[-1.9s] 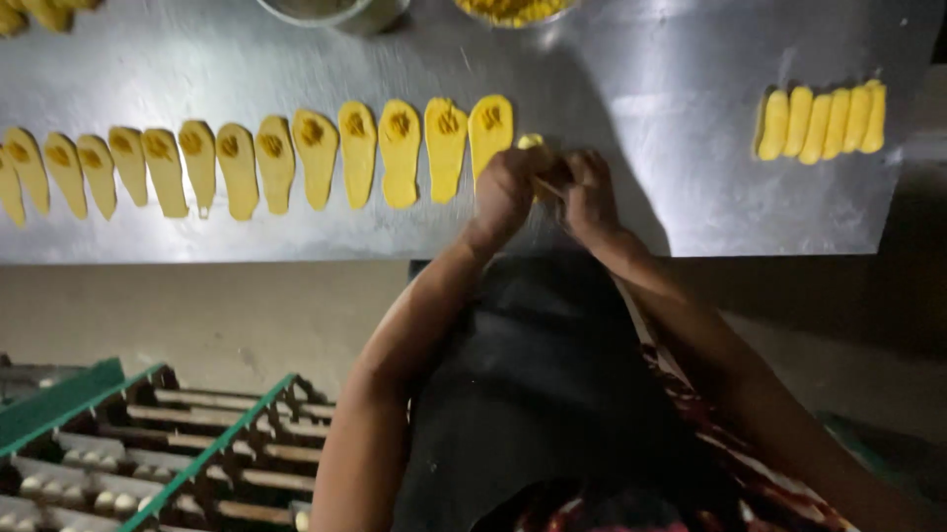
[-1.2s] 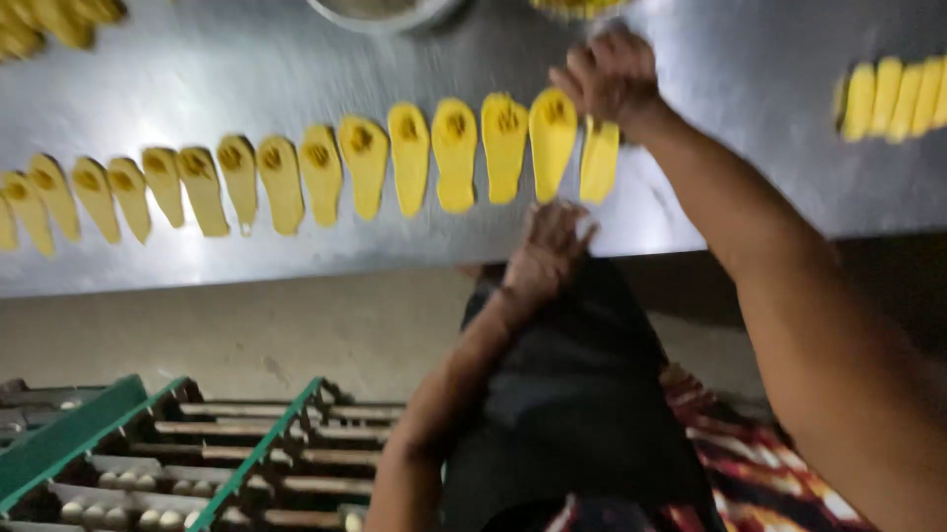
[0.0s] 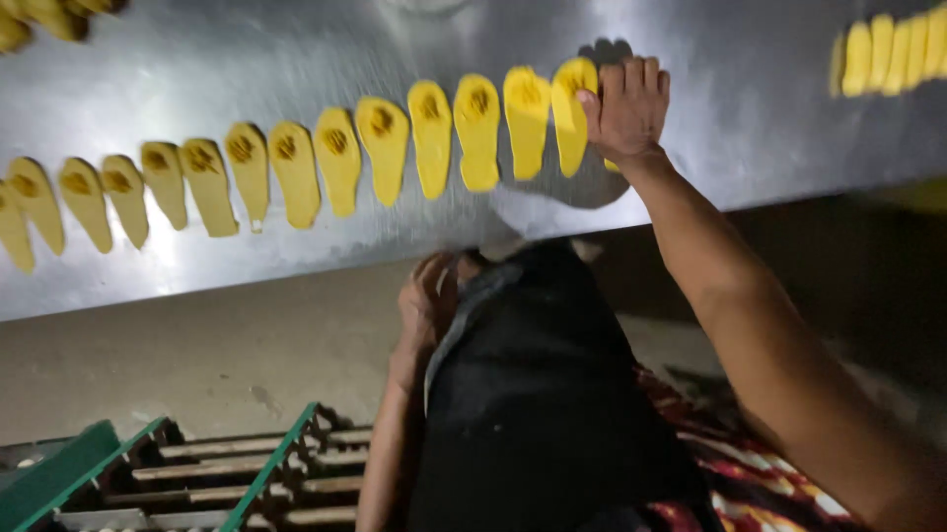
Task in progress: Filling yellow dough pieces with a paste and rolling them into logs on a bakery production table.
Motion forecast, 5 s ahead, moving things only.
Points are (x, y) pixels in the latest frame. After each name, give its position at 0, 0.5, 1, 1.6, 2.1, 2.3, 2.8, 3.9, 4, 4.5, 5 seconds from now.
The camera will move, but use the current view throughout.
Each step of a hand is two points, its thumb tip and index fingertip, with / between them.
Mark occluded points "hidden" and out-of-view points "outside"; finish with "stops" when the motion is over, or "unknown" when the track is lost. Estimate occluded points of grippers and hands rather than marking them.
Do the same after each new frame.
yellow filled dough piece: (614, 157) (675, 143) (733, 130) outside stops
yellow filled dough piece: (573, 115) (573, 115) (573, 115) (761, 79) (701, 107) (678, 118) (617, 98) (649, 121) (652, 127) (651, 135) (670, 134)
left hand: (451, 267)/(449, 251) (444, 275)/(440, 261) (490, 223)/(488, 205) (645, 70)/(661, 53) (630, 103)/(632, 79) (625, 106)/(622, 94) (602, 145)/(605, 107) (499, 265)/(493, 249) (496, 262)/(491, 248) (503, 249)/(500, 235) (495, 257)/(496, 246)
right hand: (584, 92)/(603, 78) (599, 47)/outside (757, 154)/(764, 142) (717, 69)/(720, 40) (702, 110)/(695, 99) (685, 99)/(673, 83) (649, 98)/(643, 87) (608, 16)/(630, 26) (615, 33)/(639, 53) (624, 48)/(645, 28) (667, 78)/(730, 13)

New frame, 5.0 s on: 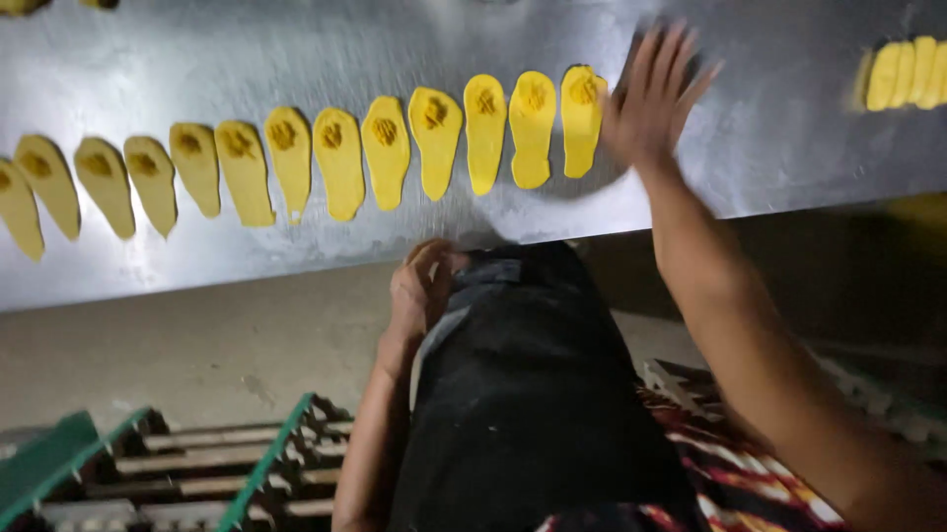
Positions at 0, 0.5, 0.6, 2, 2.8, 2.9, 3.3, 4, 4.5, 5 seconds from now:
yellow filled dough piece: (617, 144) (638, 143) (665, 96) (700, 89) stops
yellow filled dough piece: (582, 120) (582, 120) (582, 120) (635, 119) (595, 128) (583, 111) (572, 125) (604, 151) (616, 152) (628, 154)
left hand: (447, 259)/(449, 248) (451, 233)/(445, 220) (471, 214)/(468, 201) (607, 107)/(595, 110) (576, 221)/(587, 188) (553, 224)/(566, 192) (467, 237)/(467, 209) (464, 247)/(461, 225) (473, 263)/(471, 248) (492, 226)/(489, 210)
right hand: (606, 92)/(660, 35) (633, 165)/(631, 147) (661, 105)/(677, 91) (642, 108)/(649, 101) (547, 41)/(575, 27) (541, 28)/(571, 19) (542, 37)/(561, 49) (580, 63)/(604, 60) (593, 85)/(642, 27) (638, 161)/(650, 145)

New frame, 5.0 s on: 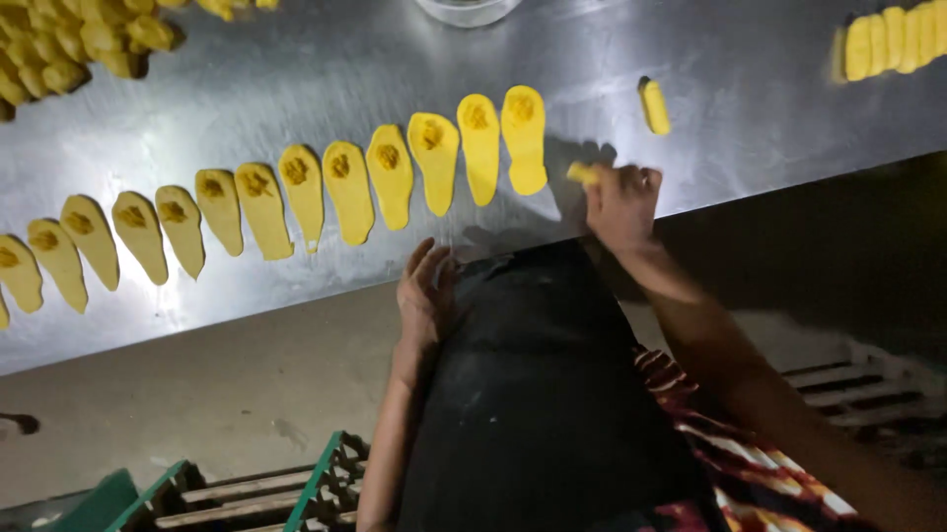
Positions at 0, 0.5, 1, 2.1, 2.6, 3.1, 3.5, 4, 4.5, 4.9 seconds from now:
yellow filled dough piece: (586, 173) (640, 124) (671, 108) stops
yellow filled dough piece: (524, 139) (524, 139) (561, 151) (547, 152) (545, 154) (541, 166) (539, 156) (538, 155) (568, 187) (671, 82)
left hand: (448, 263)/(444, 248) (491, 218)/(487, 202) (546, 111)/(544, 107) (551, 198)/(548, 175) (546, 262)/(562, 235) (504, 265)/(516, 240) (497, 249)/(505, 234) (499, 249)/(512, 224) (506, 241)/(506, 220) (524, 221)/(528, 208)
right hand: (588, 184)/(597, 168) (645, 122)/(694, 100) (585, 115)/(577, 99) (564, 110)/(563, 98) (491, 91)/(518, 81) (489, 81)/(516, 95) (491, 81)/(517, 85) (514, 171)/(548, 108) (569, 197)/(572, 170) (651, 102)/(702, 61)

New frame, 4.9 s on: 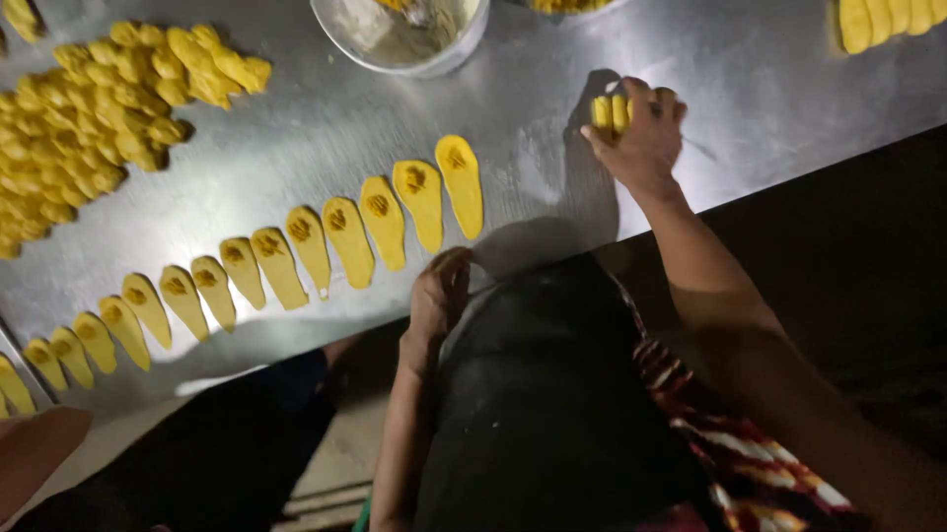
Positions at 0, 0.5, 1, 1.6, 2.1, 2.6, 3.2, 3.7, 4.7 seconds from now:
yellow filled dough piece: (601, 115) (660, 120) stops
yellow filled dough piece: (460, 183) (460, 183) (518, 188) (526, 189) (512, 200) (525, 199) (519, 180) (517, 192) (511, 178)
left hand: (466, 269)/(471, 256) (467, 206)/(471, 192) (503, 204)/(507, 187) (513, 176)/(499, 177) (539, 248)/(543, 215) (512, 301)/(517, 275) (409, 304)/(406, 289) (405, 314)/(403, 299) (423, 305)/(420, 290)
right hand: (589, 133)/(634, 88) (564, 143)/(561, 120) (570, 181)/(554, 176) (539, 168)/(539, 163) (460, 156)/(471, 151) (456, 122)/(481, 123) (466, 93)/(492, 98) (467, 118)/(498, 127) (515, 175)/(534, 112)

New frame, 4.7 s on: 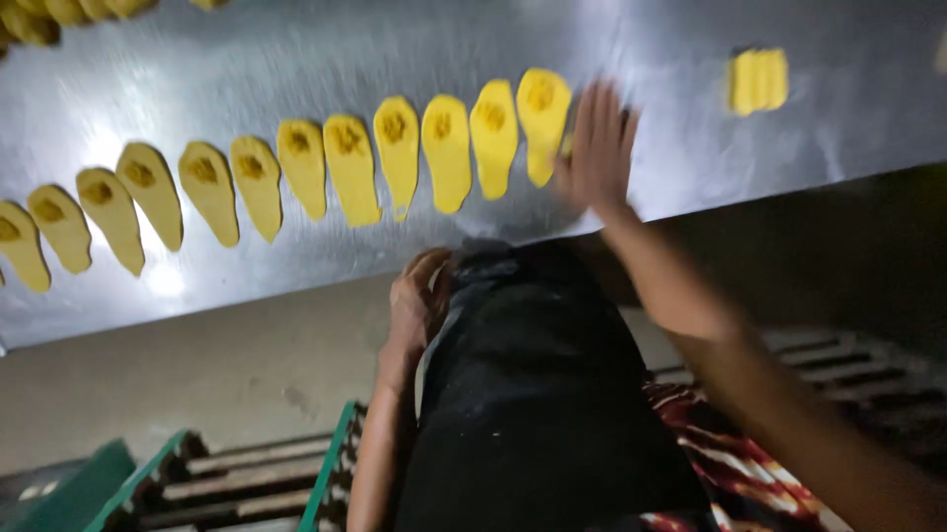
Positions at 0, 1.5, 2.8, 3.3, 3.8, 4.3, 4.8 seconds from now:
yellow filled dough piece: (567, 148) (874, 96) stops
yellow filled dough piece: (542, 121) (542, 121) (572, 150) (561, 164) (579, 163) (599, 170) (612, 194)
left hand: (445, 267)/(444, 250) (504, 229)/(502, 214) (558, 138)/(546, 129) (567, 229)/(570, 196) (526, 247)/(534, 216) (519, 247)/(525, 224) (528, 249)/(534, 225)
right hand: (555, 150)/(594, 88) (557, 157)/(600, 105) (576, 144)/(584, 129) (517, 113)/(524, 95) (530, 69)/(559, 77) (562, 82)/(578, 92) (592, 205)/(610, 158)

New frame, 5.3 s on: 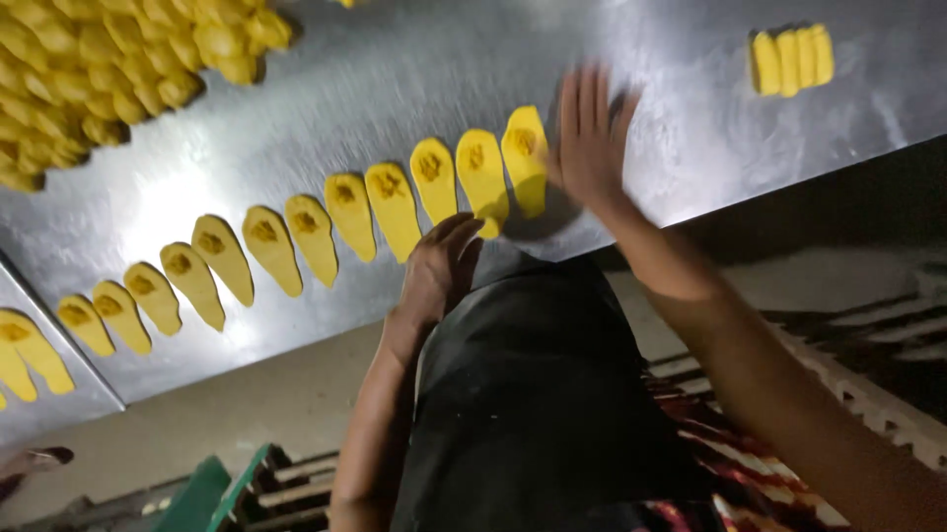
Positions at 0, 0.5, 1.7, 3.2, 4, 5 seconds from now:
yellow filled dough piece: (621, 123) (724, 46) (692, 131) stops
left hand: (477, 244)/(479, 223) (447, 240)/(444, 227) (576, 388)/(567, 380) (727, 364)/(729, 371) (712, 359)/(712, 358) (706, 351)/(705, 353)
right hand: (535, 148)/(572, 79) (686, 82)/(713, 59) (832, 17)/outside (689, 80)/outside (677, 67)/outside (671, 52)/outside

